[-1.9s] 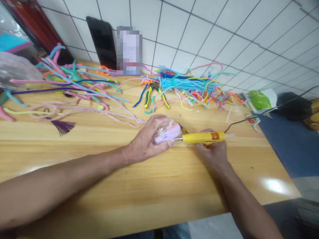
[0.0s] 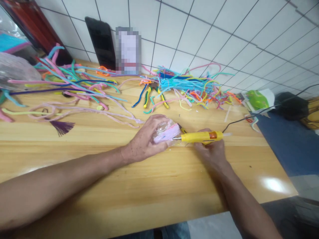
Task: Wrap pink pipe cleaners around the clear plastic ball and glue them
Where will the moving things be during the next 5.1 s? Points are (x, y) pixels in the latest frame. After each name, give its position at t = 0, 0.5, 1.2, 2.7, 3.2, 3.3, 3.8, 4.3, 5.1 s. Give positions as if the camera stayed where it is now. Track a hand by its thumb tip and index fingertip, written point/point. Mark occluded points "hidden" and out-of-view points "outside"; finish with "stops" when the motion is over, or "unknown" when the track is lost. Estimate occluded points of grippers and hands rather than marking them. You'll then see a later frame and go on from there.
yellow hot glue gun: (201, 137) (201, 137) (202, 138) (204, 140) (205, 141) (206, 144) stops

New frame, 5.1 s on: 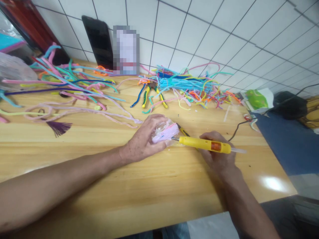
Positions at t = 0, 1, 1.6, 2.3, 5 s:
yellow hot glue gun: (205, 145) (205, 139) (203, 139) (205, 140) (246, 127)
right hand: (198, 141)/(200, 141) (200, 140)/(198, 140) (199, 141)/(196, 140) (199, 141)/(197, 139) (214, 124)/(219, 121)

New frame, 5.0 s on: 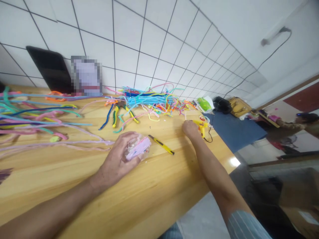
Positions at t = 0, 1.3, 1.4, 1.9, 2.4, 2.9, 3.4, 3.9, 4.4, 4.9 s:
long translucent glue stick: (185, 114) (169, 179) (168, 178) (166, 170) (170, 168) (170, 166) (172, 163) (170, 163) (171, 164) (172, 160)
right hand: (181, 128)/(184, 125) (155, 160)/(151, 159) (155, 160)/(150, 159) (154, 157)/(147, 157) (151, 155)/(146, 154) (151, 154)/(146, 153) (153, 153)/(148, 152) stops

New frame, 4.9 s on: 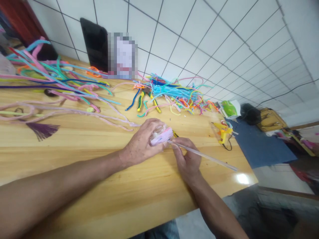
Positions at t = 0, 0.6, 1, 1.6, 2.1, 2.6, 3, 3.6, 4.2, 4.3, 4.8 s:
long translucent glue stick: (203, 155) (205, 156) (204, 151) (207, 148) (202, 154) (201, 157) (202, 154) (202, 152) (202, 160) (201, 161) (204, 151)

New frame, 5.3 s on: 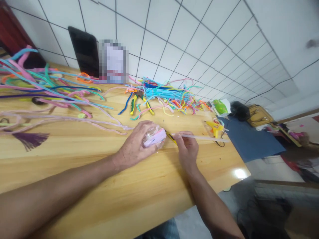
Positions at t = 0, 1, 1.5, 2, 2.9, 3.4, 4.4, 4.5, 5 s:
clear plastic ball wrapped with pink pipe cleaners: (154, 137) (153, 137) (153, 137) (154, 137) (154, 138) (156, 139) (161, 146) (161, 146) (163, 147)
long translucent glue stick: (202, 137) (192, 124) (189, 120) stops
light pink pipe cleaner: (81, 120) (81, 120) (81, 120) (81, 120) (81, 120) (81, 120) (81, 120) (81, 120) (69, 108)
left hand: (157, 143)/(158, 129) (151, 144)/(156, 128) (150, 143)/(154, 127) (152, 145)/(156, 127) (154, 148)/(158, 128) (153, 149)/(160, 128) unknown

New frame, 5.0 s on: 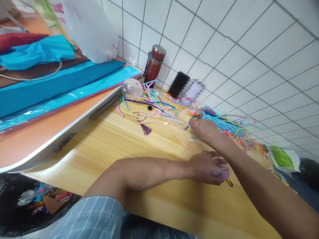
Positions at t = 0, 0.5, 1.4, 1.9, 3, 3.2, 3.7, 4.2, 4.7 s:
clear plastic ball wrapped with pink pipe cleaners: (220, 173) (218, 168) (216, 162) stops
light pink pipe cleaner: (169, 119) (281, 83) (292, 171) (264, 161) (254, 157) (258, 158) (257, 159) (258, 167) (256, 169)
left hand: (222, 180)/(227, 167) (222, 179)/(225, 165) (216, 168)/(221, 155) stops
right hand: (194, 125)/(192, 126) (240, 125)/(237, 130) (240, 166)/(237, 166) (239, 166)/(235, 170) (232, 162)/(224, 159) (232, 162)/(224, 158) (229, 163)/(225, 164) (227, 165)/(225, 166) (226, 165)/(225, 167)

